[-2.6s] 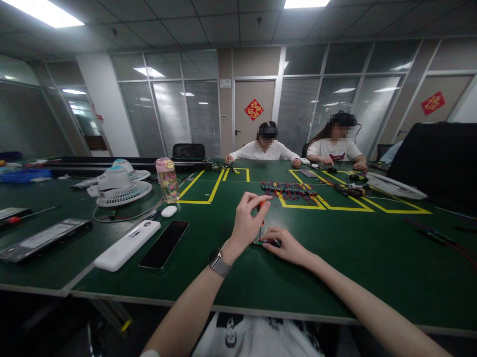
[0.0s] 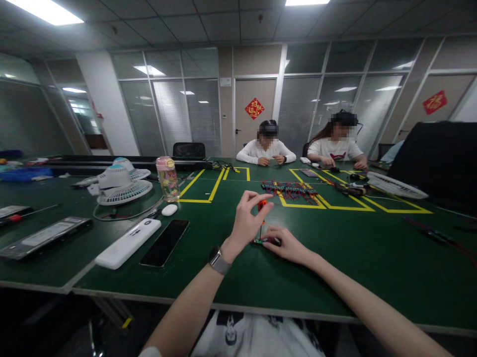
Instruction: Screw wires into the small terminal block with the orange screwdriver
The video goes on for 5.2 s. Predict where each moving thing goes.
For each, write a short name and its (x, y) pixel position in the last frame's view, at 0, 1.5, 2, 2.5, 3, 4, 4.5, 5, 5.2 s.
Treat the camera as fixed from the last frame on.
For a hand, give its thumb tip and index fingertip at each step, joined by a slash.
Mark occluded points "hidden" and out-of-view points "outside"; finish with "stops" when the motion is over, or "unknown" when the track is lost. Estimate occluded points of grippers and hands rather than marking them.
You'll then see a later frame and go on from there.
left hand: (268, 203)/(273, 196) (260, 200)/(270, 192) (261, 199)/(269, 192) (259, 199)/(269, 193) (260, 199)/(269, 192) (267, 203)/(271, 192) (262, 200)/(272, 192) (266, 202)/(272, 192) (266, 202)/(273, 193)

